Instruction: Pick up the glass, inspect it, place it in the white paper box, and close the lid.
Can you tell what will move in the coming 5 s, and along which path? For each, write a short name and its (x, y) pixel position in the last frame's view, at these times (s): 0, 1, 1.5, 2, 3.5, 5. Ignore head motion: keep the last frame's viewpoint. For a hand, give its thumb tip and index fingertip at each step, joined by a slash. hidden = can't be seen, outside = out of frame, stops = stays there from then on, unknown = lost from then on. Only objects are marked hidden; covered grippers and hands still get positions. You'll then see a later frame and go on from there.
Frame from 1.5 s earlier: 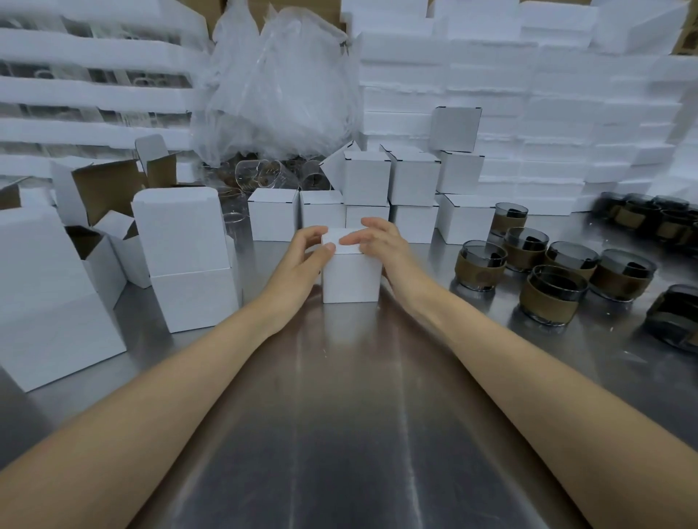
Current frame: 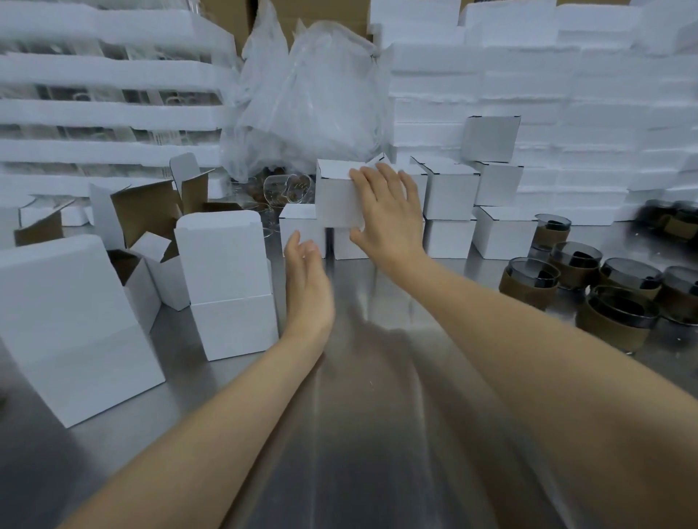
white paper box: (341, 195) (368, 190) stops
white paper box: (232, 305) (232, 305) (232, 305) (459, 213) (397, 290) (365, 274)
left hand: (308, 243)/(296, 227) (319, 267)/(337, 257) unknown
right hand: (360, 226)/(358, 170) (387, 306)/(383, 302) (234, 307)/(247, 258) (459, 244)/(469, 241) (414, 259)/(422, 228) (448, 251)/(453, 232)

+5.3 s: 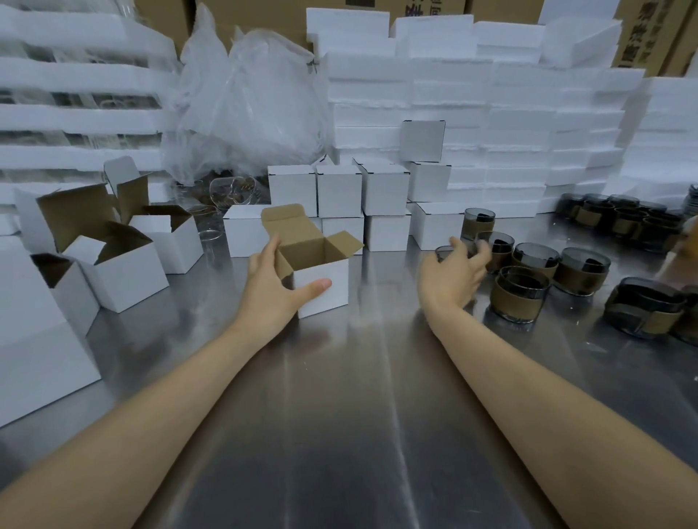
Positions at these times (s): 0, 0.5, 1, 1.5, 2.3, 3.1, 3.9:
smoked glass with brown sleeve: (450, 260) (371, 266) (369, 252) (376, 231) (383, 229) (392, 241) (405, 248)
right hand: (436, 253)/(452, 238) (357, 283)/(385, 241) (350, 267)/(375, 220) (369, 241)/(386, 243) (396, 233)/(376, 236) (394, 240)/(363, 249) (396, 245)/(373, 233)

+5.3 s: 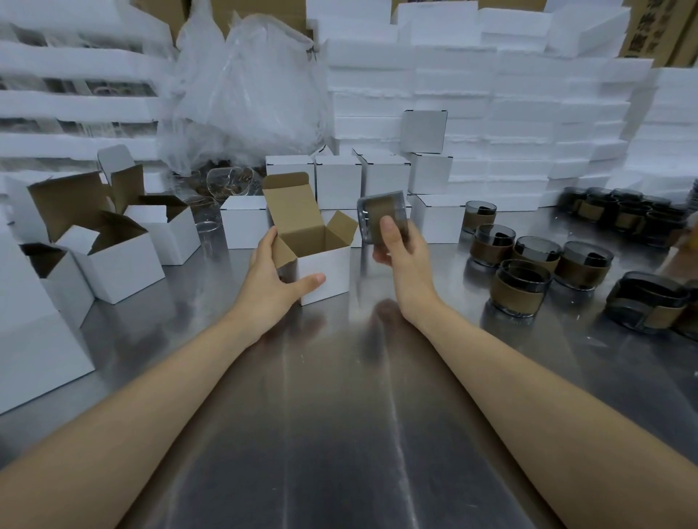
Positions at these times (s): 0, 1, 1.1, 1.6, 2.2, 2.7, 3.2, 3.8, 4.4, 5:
white paper box: (317, 263) (343, 277) (343, 278) (341, 280) (337, 273) (336, 280) (335, 281) (332, 281) (312, 266) (246, 248)
smoked glass with brown sleeve: (383, 218) (342, 215) (338, 210) (340, 243) (341, 253) hidden hidden hidden hidden hidden
left hand: (323, 271)/(279, 222) (343, 290)/(312, 228) (342, 290)/(314, 229) (343, 291)/(313, 230) (326, 284)/(319, 232) (336, 279)/(336, 249) (339, 281)/(311, 237) (311, 251)/(312, 232) (305, 248)/(291, 234) (242, 267)/(235, 243)
right hand: (379, 217)/(379, 234) (351, 196)/(358, 220) (347, 185)/(358, 211) (340, 226)/(345, 246) (385, 231)/(386, 211) (355, 249)/(345, 227) (345, 242)/(341, 238) (343, 255)/(318, 246) (333, 272)/(335, 238) (287, 285)/(286, 230)

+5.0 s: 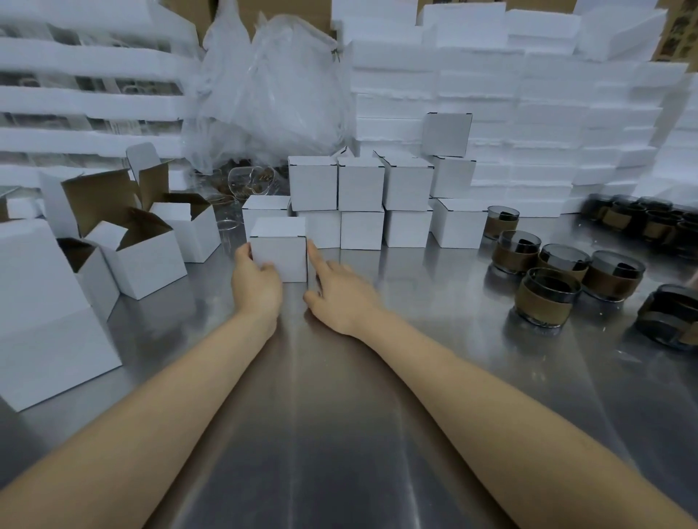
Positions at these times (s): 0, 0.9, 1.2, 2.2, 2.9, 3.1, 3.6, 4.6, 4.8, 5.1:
white paper box: (140, 252) (139, 257) (245, 191) (367, 276) (369, 275) (364, 275) (369, 283) stops
left hand: (263, 267)/(256, 242) (197, 277)/(191, 246) (267, 240)/(289, 194) (349, 256)/(345, 231) (353, 266)/(342, 245) (356, 281)/(329, 232) (373, 307)/(324, 226) (372, 305)/(343, 253) stops
right hand: (308, 286)/(308, 231) (308, 291)/(293, 267) (342, 266)/(325, 253) (386, 230)/(364, 228) (390, 236)/(367, 263) (367, 248)/(366, 255) (374, 262)/(374, 252) (354, 288)/(372, 238) (351, 292)/(373, 240) (416, 285)/(413, 230)

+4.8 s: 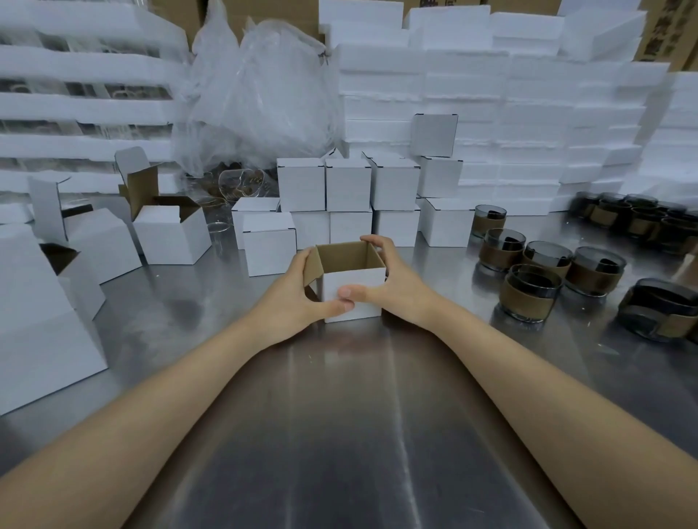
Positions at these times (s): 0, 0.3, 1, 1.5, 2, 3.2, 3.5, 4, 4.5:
white paper box: (350, 280) (352, 279) (352, 278) (345, 273) (345, 274) (337, 270) stops
smoked glass with brown sleeve: (529, 292) (529, 292) (445, 285) (412, 277) (394, 259) (397, 253) (404, 254) (396, 247) (392, 250)
left hand: (355, 303)/(328, 250) (352, 302)/(326, 251) (352, 298)/(321, 244) (348, 291)/(304, 236) (349, 291)/(307, 238) (344, 285)/(296, 234) stops
right hand: (337, 290)/(359, 239) (400, 282)/(399, 229) (463, 268)/(429, 242) (400, 287)/(407, 271) (384, 277)/(391, 257) (410, 264)/(388, 239) (410, 258)/(383, 248) (411, 242)/(376, 241) (408, 250)/(378, 245)

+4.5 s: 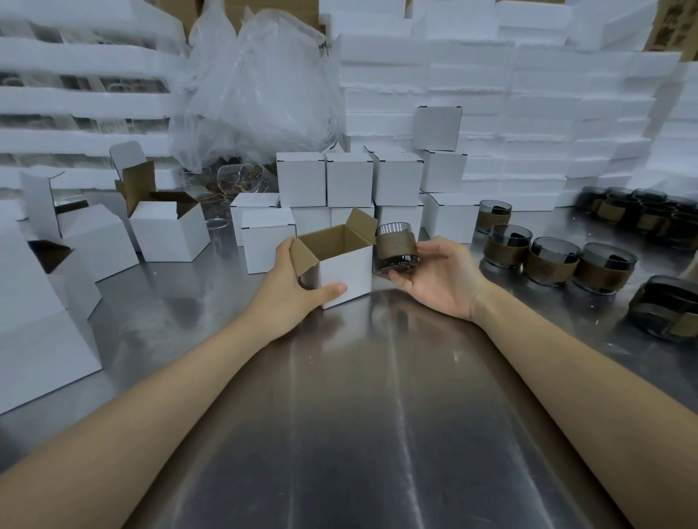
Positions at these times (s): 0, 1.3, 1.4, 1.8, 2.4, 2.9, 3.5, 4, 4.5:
white paper box: (338, 266) (338, 267) (339, 267) (339, 266) (339, 268) (339, 267) (340, 267) (344, 268) (363, 281)
smoked glass with brown sleeve: (395, 247) (399, 241) (399, 242) (397, 245) (405, 236) (398, 238) (399, 243) (403, 210) (359, 204)
left hand: (345, 283)/(299, 233) (345, 283)/(301, 235) (346, 285)/(302, 235) (347, 284)/(301, 234) (346, 283)/(302, 234) (346, 284)/(304, 235) (345, 284)/(300, 234) (349, 286)/(304, 233) (364, 300)/(325, 234)
right hand: (412, 247)/(380, 242) (379, 263)/(402, 218) (380, 263)/(402, 222) (384, 266)/(402, 234) (397, 257)/(413, 218) (379, 256)/(404, 230) (403, 216)/(401, 241) (416, 197)/(417, 189) (359, 184)/(369, 180)

